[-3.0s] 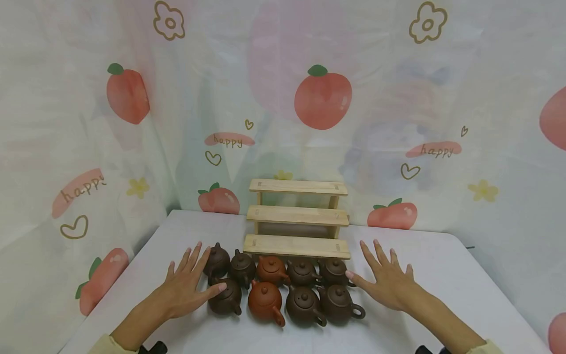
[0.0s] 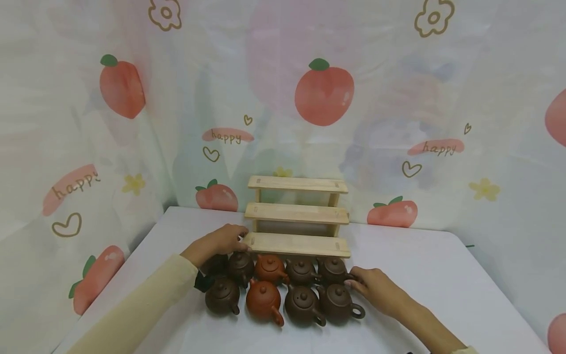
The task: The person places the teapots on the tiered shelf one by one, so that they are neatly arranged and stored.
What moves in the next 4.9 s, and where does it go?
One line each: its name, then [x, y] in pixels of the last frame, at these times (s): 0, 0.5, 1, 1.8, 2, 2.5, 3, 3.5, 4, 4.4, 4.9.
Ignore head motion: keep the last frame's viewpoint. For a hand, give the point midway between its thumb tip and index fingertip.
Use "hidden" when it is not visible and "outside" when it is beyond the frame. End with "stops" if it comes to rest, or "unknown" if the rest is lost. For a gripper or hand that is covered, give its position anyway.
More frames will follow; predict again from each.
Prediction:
dark brown clay teapot: [333, 270] [333, 270] [334, 270] [339, 264] [343, 254] [346, 222] [339, 189] [336, 175] [333, 175] stops
right hand: [356, 284] [358, 282] [359, 282] [366, 275] [369, 266] [371, 235] [363, 203] [358, 187] [355, 185] stops

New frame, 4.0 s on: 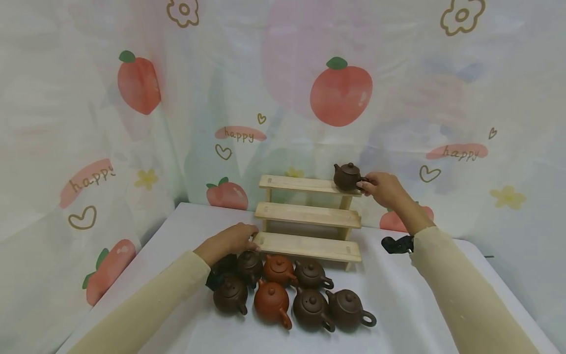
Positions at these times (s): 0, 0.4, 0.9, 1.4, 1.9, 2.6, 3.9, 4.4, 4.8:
right hand: [369, 188] [368, 188] [367, 189] [370, 189] [376, 198] [365, 262] [372, 325] stops

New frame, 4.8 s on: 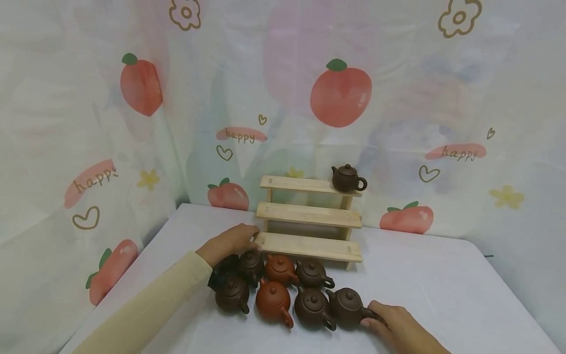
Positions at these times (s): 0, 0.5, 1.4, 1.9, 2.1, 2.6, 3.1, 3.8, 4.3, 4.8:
dark brown clay teapot: [347, 306] [347, 305] [349, 265] [335, 220] [327, 206] [321, 181] [315, 176] stops
right hand: [374, 322] [375, 321] [376, 281] [360, 235] [353, 219] [343, 194] [334, 185] [330, 182] [331, 182] [339, 194]

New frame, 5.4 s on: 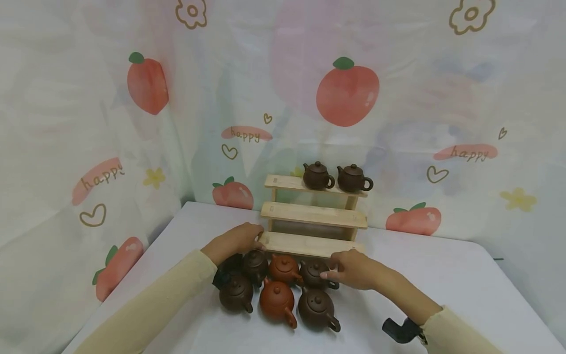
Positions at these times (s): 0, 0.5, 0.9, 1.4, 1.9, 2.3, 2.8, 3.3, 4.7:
dark brown clay teapot: [314, 273] [315, 274] [315, 274] [315, 274] [315, 274] [316, 271] [313, 250] [298, 209] [278, 174]
right hand: [336, 272] [337, 286] [337, 287] [338, 286] [341, 286] [342, 284] [339, 264] [324, 224] [295, 176]

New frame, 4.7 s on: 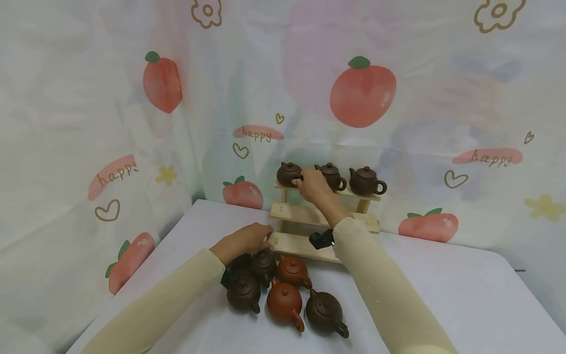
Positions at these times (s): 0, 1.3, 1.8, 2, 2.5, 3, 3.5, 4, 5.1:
dark brown clay teapot: [324, 312] [324, 312] [324, 312] [324, 312] [325, 311] [325, 310] [330, 312] [336, 305] [366, 213]
right hand: [306, 177] [322, 227] [341, 304] [343, 328] [345, 330] [349, 327] [356, 331] [365, 320] [389, 229]

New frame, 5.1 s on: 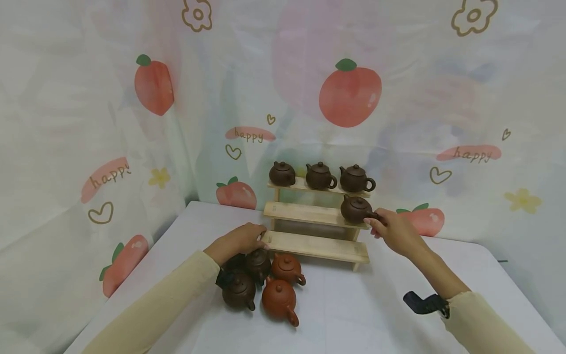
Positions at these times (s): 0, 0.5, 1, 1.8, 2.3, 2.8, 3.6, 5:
red-orange clay teapot: [287, 267] [287, 267] [287, 267] [287, 267] [286, 267] [292, 270] [303, 275] [317, 214]
right hand: [378, 224] [377, 223] [377, 226] [342, 273] [305, 280] [316, 282] [325, 289] [339, 230]

